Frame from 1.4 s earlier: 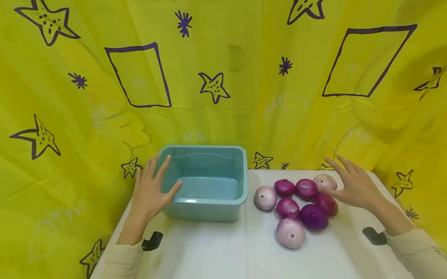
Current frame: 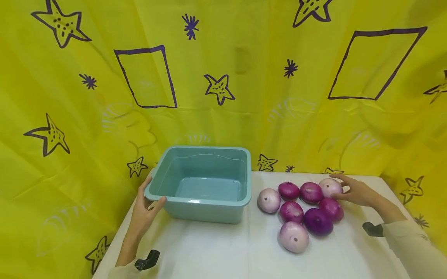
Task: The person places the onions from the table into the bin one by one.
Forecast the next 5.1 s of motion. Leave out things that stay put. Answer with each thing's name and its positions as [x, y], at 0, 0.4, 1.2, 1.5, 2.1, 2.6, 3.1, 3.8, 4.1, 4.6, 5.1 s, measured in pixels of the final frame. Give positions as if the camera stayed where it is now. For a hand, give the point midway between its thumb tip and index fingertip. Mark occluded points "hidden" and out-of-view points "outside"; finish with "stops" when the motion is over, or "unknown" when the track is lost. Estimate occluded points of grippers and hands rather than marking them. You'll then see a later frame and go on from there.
pale pink and purple onion: [330, 188] [330, 188] [329, 166] [328, 150] [308, 140] [260, 142] [222, 145] [206, 157] [198, 191] hidden hidden
right hand: [336, 188] [337, 189] [336, 167] [337, 151] [314, 142] [265, 142] [225, 145] [209, 156] [216, 153] [246, 154] [294, 170]

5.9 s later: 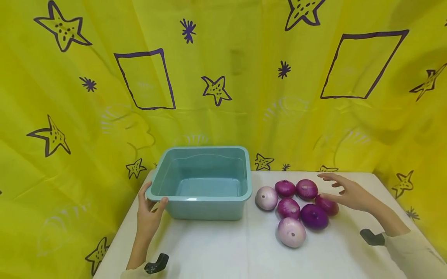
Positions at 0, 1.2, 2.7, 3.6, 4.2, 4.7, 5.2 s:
magenta onion: [328, 205] [327, 204] [329, 153] [294, 140] [237, 142] [208, 150] [205, 152]
right hand: [325, 187] [332, 206] [333, 155] [297, 142] [240, 143] [211, 150] [207, 154]

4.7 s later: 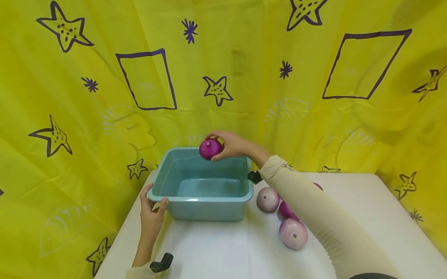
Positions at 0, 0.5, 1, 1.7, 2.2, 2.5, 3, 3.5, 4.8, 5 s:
magenta onion: [210, 150] [207, 152] [205, 184] stops
dark purple onion with pale underside: [319, 216] [319, 216] [319, 216] [319, 216] [319, 216] [319, 216] [319, 216] [319, 216] [318, 183] [318, 167]
right hand: [212, 151] [209, 154] [213, 150] [262, 156] [306, 171] [319, 181] [327, 201] [322, 214] [322, 183] [322, 167]

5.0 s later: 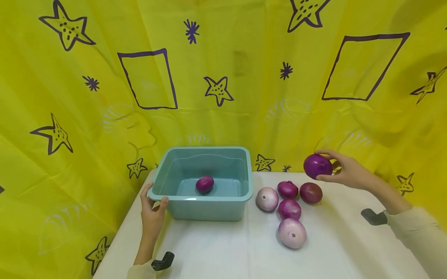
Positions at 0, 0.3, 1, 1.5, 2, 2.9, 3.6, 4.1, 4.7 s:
dark purple onion with pale underside: [317, 167] [316, 146] [310, 138] [286, 133] [245, 135] [212, 150] [210, 160] [224, 180] [224, 180]
right hand: [321, 168] [320, 148] [314, 138] [288, 133] [246, 135] [212, 150] [210, 152] [211, 148] [248, 145]

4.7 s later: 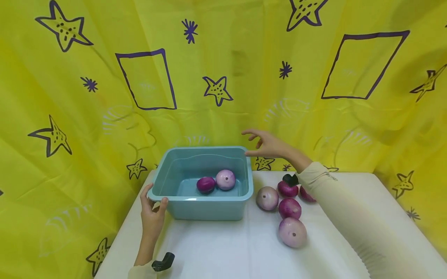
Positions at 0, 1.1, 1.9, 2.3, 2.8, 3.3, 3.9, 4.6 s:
streaked magenta onion: [307, 195] [307, 195] [307, 195] [311, 193] [310, 193] [310, 192] [312, 183] [315, 148]
right hand: [247, 145] [289, 150] [312, 179] [314, 191] [312, 192] [311, 192] [313, 184] [317, 150]

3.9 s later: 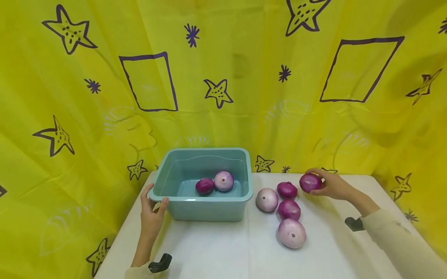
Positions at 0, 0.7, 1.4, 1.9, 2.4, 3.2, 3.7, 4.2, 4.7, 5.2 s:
streaked magenta onion: [311, 183] [313, 149] [308, 144] [289, 141] [251, 144] [206, 153] [205, 157] [201, 194] stops
right hand: [312, 185] [315, 152] [311, 146] [291, 143] [253, 145] [206, 154] [204, 156] [205, 152] [221, 146] [259, 147]

